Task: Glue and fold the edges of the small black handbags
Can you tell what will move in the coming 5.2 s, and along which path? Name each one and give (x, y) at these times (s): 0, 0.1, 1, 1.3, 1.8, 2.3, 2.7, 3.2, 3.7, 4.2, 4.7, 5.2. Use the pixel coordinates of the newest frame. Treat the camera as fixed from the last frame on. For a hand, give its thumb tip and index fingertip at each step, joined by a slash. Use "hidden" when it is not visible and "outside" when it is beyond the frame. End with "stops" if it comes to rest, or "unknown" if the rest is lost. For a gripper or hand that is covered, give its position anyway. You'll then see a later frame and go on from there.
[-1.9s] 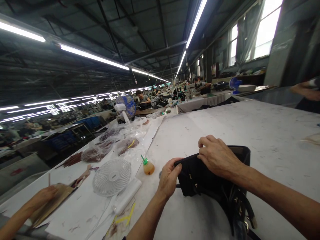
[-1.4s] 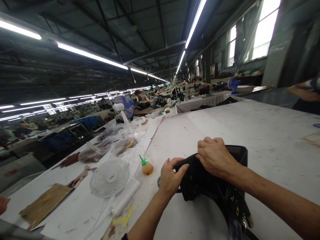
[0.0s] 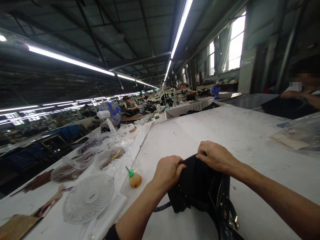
left hand: (184, 166)/(185, 166) (183, 164)/(184, 166) (198, 160)/(197, 158) (196, 157)/(196, 160) (206, 154)/(202, 156) (174, 159)/(174, 159) (193, 162)/(204, 156) (204, 164)/(201, 157) (200, 152)/(198, 153) (201, 149)/(198, 151) (200, 149)/(196, 151) (199, 148)/(196, 151)
right hand: (199, 154)/(203, 159) (203, 157)/(206, 160) (212, 151)/(212, 155) (210, 151)/(213, 156) (209, 150)/(211, 154) (219, 162)/(217, 152) (213, 167)/(212, 153) (215, 169)/(213, 159) (217, 159)/(217, 158) (217, 154)/(217, 156) (209, 151)/(207, 152) (209, 149)/(207, 153)

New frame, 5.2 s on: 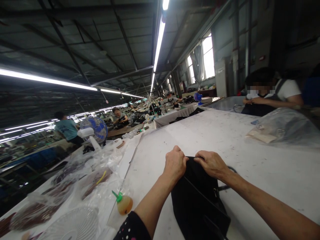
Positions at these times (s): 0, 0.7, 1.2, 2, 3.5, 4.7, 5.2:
small black handbag: (198, 198) (193, 195) (193, 196) (192, 194) (191, 191) (191, 196) (190, 197)
left hand: (187, 158)/(184, 160) (177, 161)/(178, 164) (176, 159)/(176, 162) (170, 159)/(169, 162) (165, 169)/(167, 164) (168, 170)/(168, 169) (166, 173)/(165, 170)
right hand: (196, 157)/(196, 161) (191, 158)/(191, 160) (191, 159)/(192, 163) (182, 157)/(182, 159) (180, 159)/(177, 158) (173, 165)/(168, 165) (171, 165)/(169, 165)

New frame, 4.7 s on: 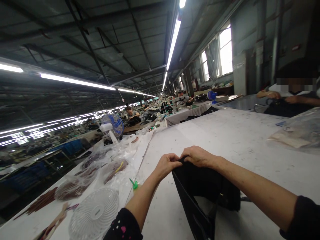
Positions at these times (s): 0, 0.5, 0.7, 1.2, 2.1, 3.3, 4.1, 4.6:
small black handbag: (203, 191) (202, 191) (202, 190) (202, 190) (204, 192) (207, 190) (210, 189) (206, 186)
left hand: (181, 164)/(181, 163) (179, 167)/(177, 164) (179, 168)/(177, 164) (178, 170)/(176, 161) (181, 171)/(178, 163) (182, 160)/(181, 163) (183, 166)/(184, 163) (177, 161)/(182, 159)
right hand: (186, 160)/(180, 160) (184, 160)/(182, 160) (184, 160)/(182, 160) (179, 165)/(182, 163) (182, 168)/(183, 165) (187, 151)/(184, 152) (191, 155)/(188, 152) (194, 157)/(194, 158)

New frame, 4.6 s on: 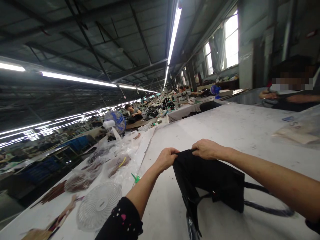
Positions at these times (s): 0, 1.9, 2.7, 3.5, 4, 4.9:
small black handbag: (205, 181) hidden (202, 187) (198, 200) stops
left hand: (177, 157)/(182, 156) (173, 172)/(171, 167) (170, 185)/(170, 176) (167, 177)/(167, 172) (169, 178)/(168, 171) (170, 178)/(171, 175)

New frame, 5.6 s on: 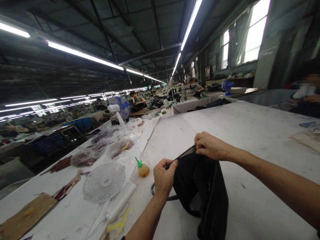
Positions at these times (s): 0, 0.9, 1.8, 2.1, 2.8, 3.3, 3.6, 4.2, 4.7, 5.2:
small black handbag: (204, 185) (203, 185) (202, 189) (202, 188) (203, 190) (196, 187) (199, 180) (203, 176) (205, 171) (204, 169)
left hand: (177, 160)/(176, 165) (188, 159)/(188, 163) (192, 158)/(195, 158) (194, 152)/(195, 156) (196, 153)/(198, 154) (184, 146)/(184, 151) (172, 146)/(171, 148) (194, 148)/(193, 150) (194, 145)/(192, 147) (192, 143)/(189, 147)
right hand: (198, 152)/(201, 154) (197, 150)/(199, 152) (202, 147)/(201, 150) (206, 150)/(200, 150) (205, 147)/(202, 149) (210, 148)/(208, 142) (216, 183)/(214, 154) (222, 165)/(222, 162) (223, 149)/(222, 151) (219, 145)/(218, 148)

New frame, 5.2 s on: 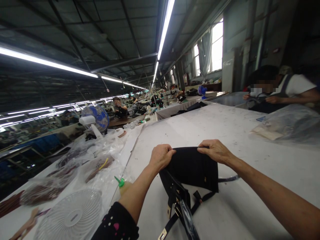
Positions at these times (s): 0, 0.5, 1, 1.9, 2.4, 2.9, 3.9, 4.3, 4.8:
small black handbag: (189, 177) (190, 177) (189, 178) (188, 179) (188, 178) (182, 181) (183, 180) stops
left hand: (174, 151)/(173, 155) (177, 150)/(175, 154) (172, 158)/(173, 155) (166, 155)/(167, 155) (167, 153)/(166, 155) (159, 161)/(158, 154) (162, 156)/(161, 156) stops
right hand: (199, 149)/(199, 152) (187, 148)/(189, 151) (181, 150)/(180, 151) (182, 150)/(182, 152) (183, 149)/(183, 152) (170, 151)/(169, 153) (166, 152)/(166, 154) stops

